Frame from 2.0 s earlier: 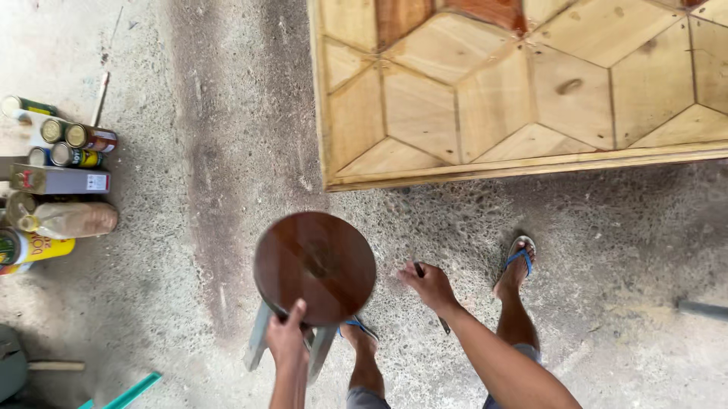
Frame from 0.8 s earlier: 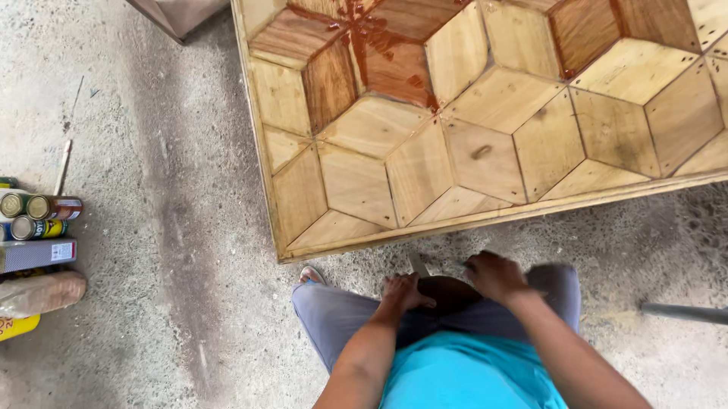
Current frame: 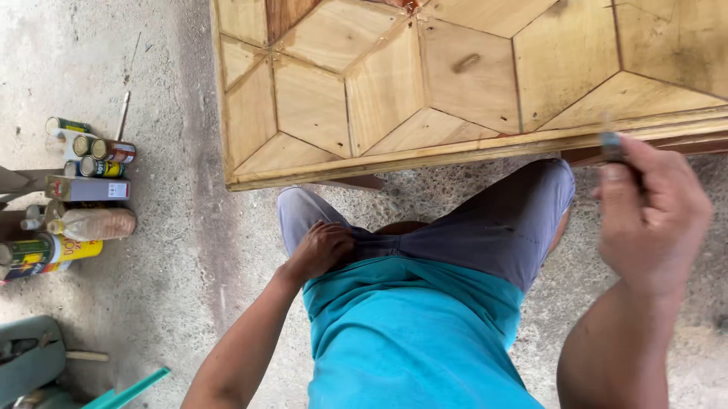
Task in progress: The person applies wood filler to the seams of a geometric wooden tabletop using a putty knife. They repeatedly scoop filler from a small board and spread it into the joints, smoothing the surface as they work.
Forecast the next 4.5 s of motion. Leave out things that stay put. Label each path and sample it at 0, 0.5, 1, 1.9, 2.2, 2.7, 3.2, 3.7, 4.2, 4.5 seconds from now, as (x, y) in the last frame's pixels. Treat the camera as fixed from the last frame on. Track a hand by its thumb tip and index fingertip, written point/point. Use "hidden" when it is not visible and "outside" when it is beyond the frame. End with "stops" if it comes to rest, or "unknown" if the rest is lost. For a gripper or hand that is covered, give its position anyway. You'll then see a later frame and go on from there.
narrow metal putty knife: (618, 161) (674, 142) outside outside outside outside outside (505, 70) (506, 68) (518, 57)
left hand: (355, 244)/(355, 238) (331, 249)/(326, 248) (246, 209)/(276, 210) (233, 70)/(227, 65) (393, 209)/(385, 209) (367, 205)/(364, 203) (286, 228)/(275, 218) (265, 194)/(245, 176) (323, 249)/(321, 237) (310, 247)/(299, 230)
right hand: (619, 168)/(621, 145) (666, 150)/(670, 128) outside outside outside outside unknown

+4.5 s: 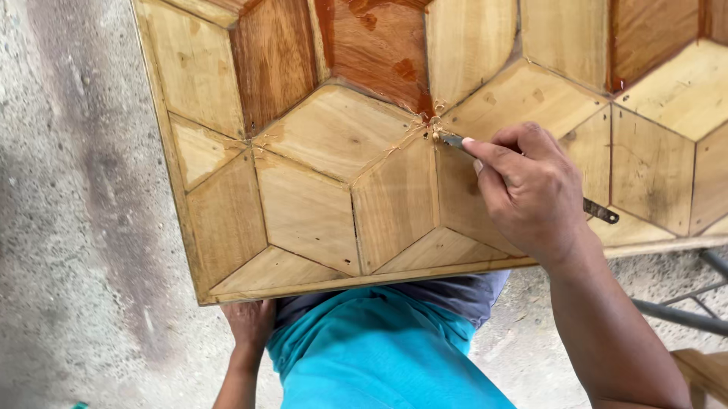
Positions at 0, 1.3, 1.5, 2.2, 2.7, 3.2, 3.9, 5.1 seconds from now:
narrow metal putty knife: (523, 177) (548, 105) (546, 99) (539, 172) (517, 185) (496, 187) (472, 198) (470, 192)
left hand: (270, 288)/(255, 270) (294, 290)/(274, 268) (293, 288)/(273, 267) (299, 285)/(286, 263) (288, 275)/(285, 258) (289, 274)/(280, 255) stops
right hand: (484, 161)/(470, 144) (501, 136)/(473, 140) (505, 119)/(478, 121) (505, 160)/(481, 154) (493, 167)/(476, 146) (478, 170)/(462, 145) (455, 180)/(445, 161) (452, 177)/(444, 158)

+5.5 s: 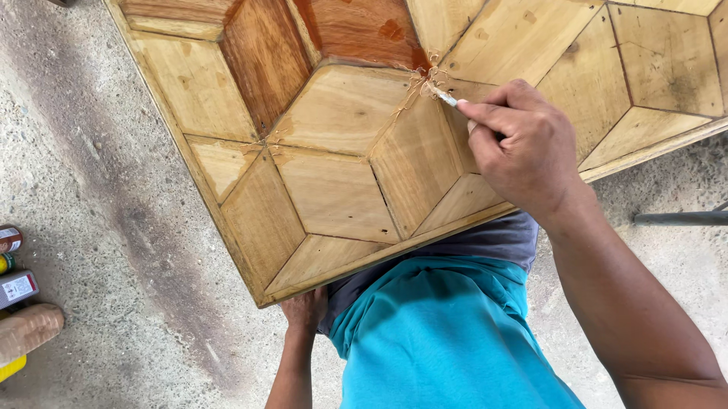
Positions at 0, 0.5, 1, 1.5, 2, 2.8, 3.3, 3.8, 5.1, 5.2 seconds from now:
narrow metal putty knife: (500, 132) (519, 132) (531, 110) (529, 103) (537, 103) (535, 101) (537, 95) (546, 94) (566, 106) (594, 100)
left hand: (324, 274)/(311, 260) (320, 273)/(308, 260) (244, 304)/(237, 299) (293, 292)/(283, 285) (297, 290)/(284, 284) (293, 288)/(279, 281) (293, 288)/(280, 280) (287, 292)/(280, 285) (242, 288)/(228, 270) (347, 229)/(326, 194)
right hand: (479, 122)/(460, 109) (496, 120)/(477, 110) (502, 103)/(487, 86) (491, 97)/(467, 85) (491, 98)/(470, 97) (488, 100)/(467, 99) (485, 106)/(461, 102) (490, 104)/(466, 104) (530, 105)/(508, 94) (557, 93)/(540, 80)

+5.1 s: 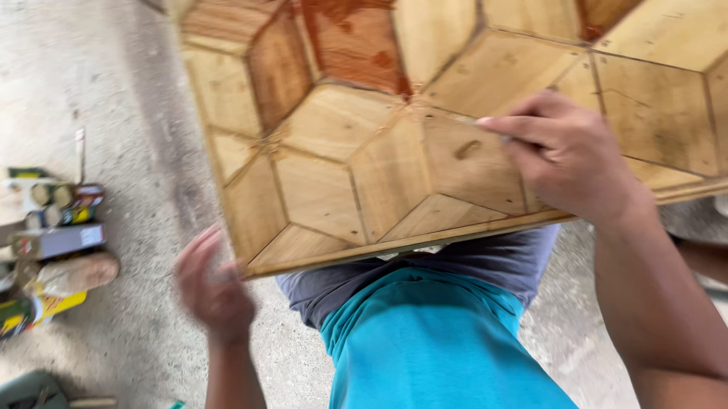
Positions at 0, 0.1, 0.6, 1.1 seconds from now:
narrow metal putty knife: (540, 145) (563, 144) (623, 182) (704, 190)
left hand: (233, 264)/(226, 247) (326, 229)/(312, 195) (403, 173)/(371, 108) (407, 177)/(369, 80)
right hand: (507, 141)/(486, 128) (530, 133)/(512, 118) (622, 183)/(618, 155) (704, 182)/(714, 151)

